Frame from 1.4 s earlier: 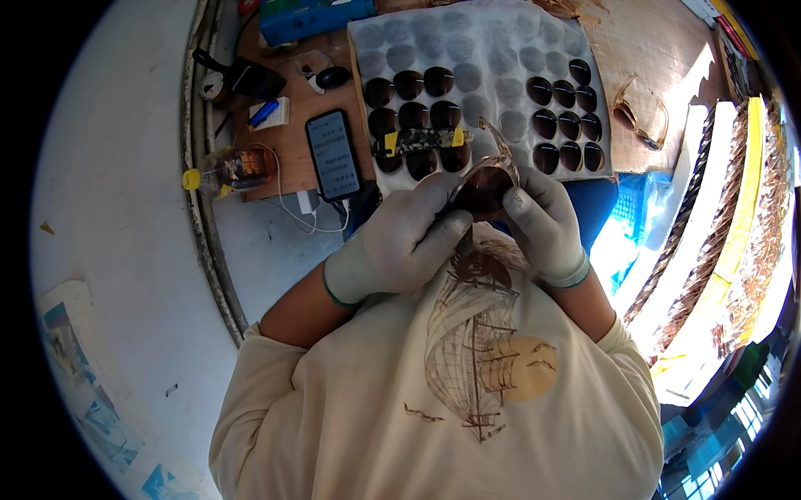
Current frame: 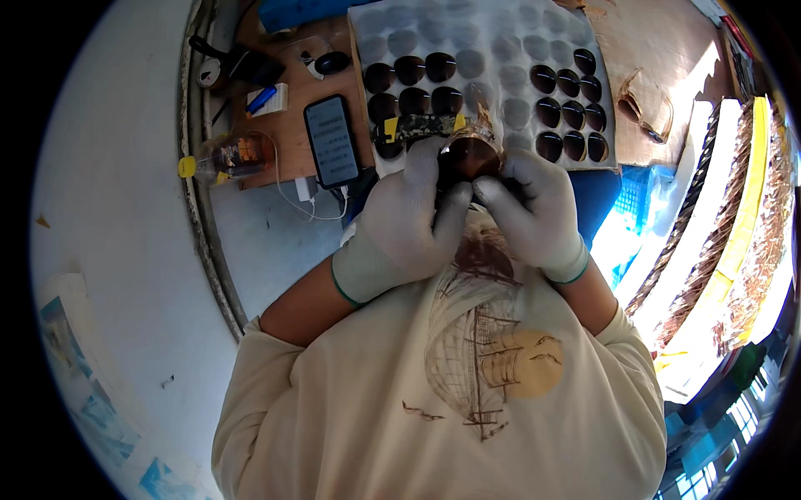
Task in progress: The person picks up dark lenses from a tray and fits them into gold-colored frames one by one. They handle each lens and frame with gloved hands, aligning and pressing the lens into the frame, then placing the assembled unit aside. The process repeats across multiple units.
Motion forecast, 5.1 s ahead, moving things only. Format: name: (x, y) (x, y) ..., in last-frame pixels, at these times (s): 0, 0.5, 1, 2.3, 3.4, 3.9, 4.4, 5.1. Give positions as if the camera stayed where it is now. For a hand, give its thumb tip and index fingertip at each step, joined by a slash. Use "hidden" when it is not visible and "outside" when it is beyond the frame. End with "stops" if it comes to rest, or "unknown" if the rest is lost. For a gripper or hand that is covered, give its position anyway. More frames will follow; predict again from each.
gold translucent glasses frame: (471, 150) (553, 171) (611, 137) (504, 193) (503, 188) (487, 168) (506, 178) (645, 109)
dark lens: (471, 159) (558, 172) (619, 171) hidden hidden hidden hidden hidden
dark lens: (584, 60) (584, 60) (570, 64) (508, 209) (506, 200) (488, 181) (504, 188) hidden
left hand: (456, 189)/(448, 143) (545, 201)/(557, 148) (576, 70)/(562, 51) (482, 225)/(491, 205) (482, 216)/(482, 205) (466, 198)/(469, 176) (491, 207)/(491, 180) (516, 190)/(520, 164)
right hand: (481, 186)/(488, 185) (552, 190)/(578, 138) (624, 186)/(628, 180) (520, 233)/(497, 217) (517, 217)/(500, 204) (493, 207)/(494, 189) (510, 220)/(505, 186) (636, 134)/(634, 132)

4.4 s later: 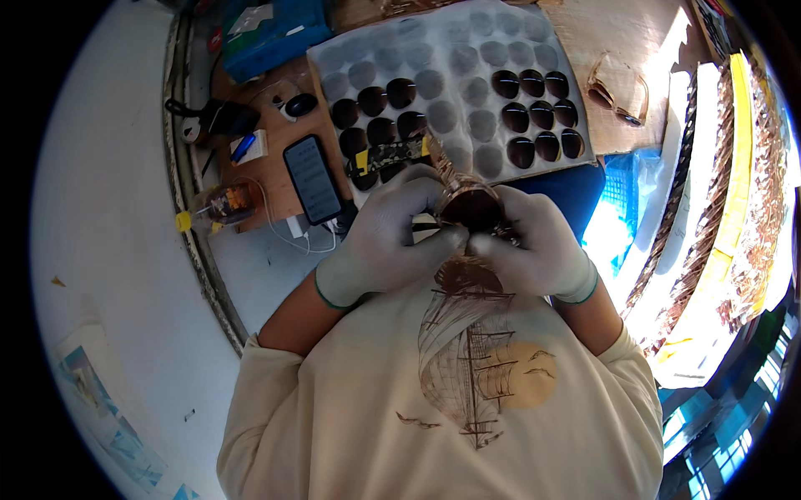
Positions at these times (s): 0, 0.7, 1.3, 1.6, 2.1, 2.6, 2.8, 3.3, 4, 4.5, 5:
gold translucent glasses frame: (468, 200) (620, 96) (703, 381) (694, 336) (716, 347) hidden hidden hidden hidden hidden hidden
assembled gold sunglasses: (615, 100) (604, 106) (693, 375) (688, 334) (702, 347) hidden hidden hidden hidden hidden hidden
gold translucent glasses frame: hidden hidden hidden hidden hidden hidden hidden (379, 17) (372, 10) (400, 93) (434, 171)
dark lens: (400, 92) (400, 92) (400, 92) (400, 92) (400, 92) (400, 92) (399, 94) (397, 99) (497, 165) (479, 152) (461, 186)
left hand: (455, 231)/(452, 205) (486, 207)/(490, 179) (539, 266)/(547, 252) (544, 274)/(550, 255) (542, 267)/(541, 247) (539, 240)/(536, 213) (475, 88)/(463, 69) outside/(378, 0) outside (400, 130)/(406, 108) (428, 215)/(434, 200)
right hand: (477, 241)/(469, 208) (613, 123)/(612, 121) (681, 370)/(704, 366) (690, 339)/(704, 327) (712, 361)/(738, 346) (710, 360)/(738, 351) (563, 179)/(574, 157) (408, 111)/(413, 100) (499, 168)/(503, 151) (478, 168)/(474, 127) (478, 198)/(479, 167)

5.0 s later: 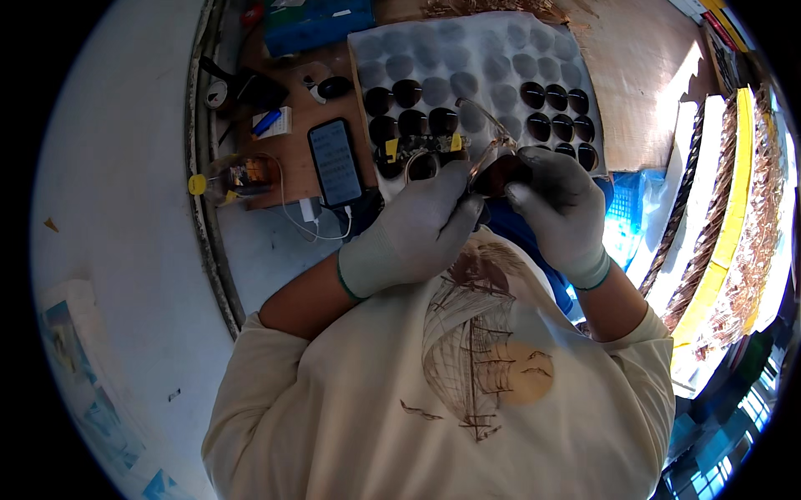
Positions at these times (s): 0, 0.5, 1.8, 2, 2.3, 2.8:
gold translucent glasses frame: (473, 160) (472, 169) (488, 183) (477, 193) (466, 173) (529, 107)
dark lens: (501, 175) (474, 182) (494, 197) (480, 208) (464, 188) (525, 124)
left hand: (463, 201)/(469, 188) (447, 210)/(463, 201) (465, 231)/(478, 205) (467, 237)/(470, 209) (454, 213)/(449, 165) (519, 157)/(524, 90)
right hand: (515, 188)/(518, 160) (499, 184)/(477, 182) (501, 221)/(489, 209) (488, 222)/(492, 222) (477, 213)/(489, 203) (533, 163)/(536, 144)

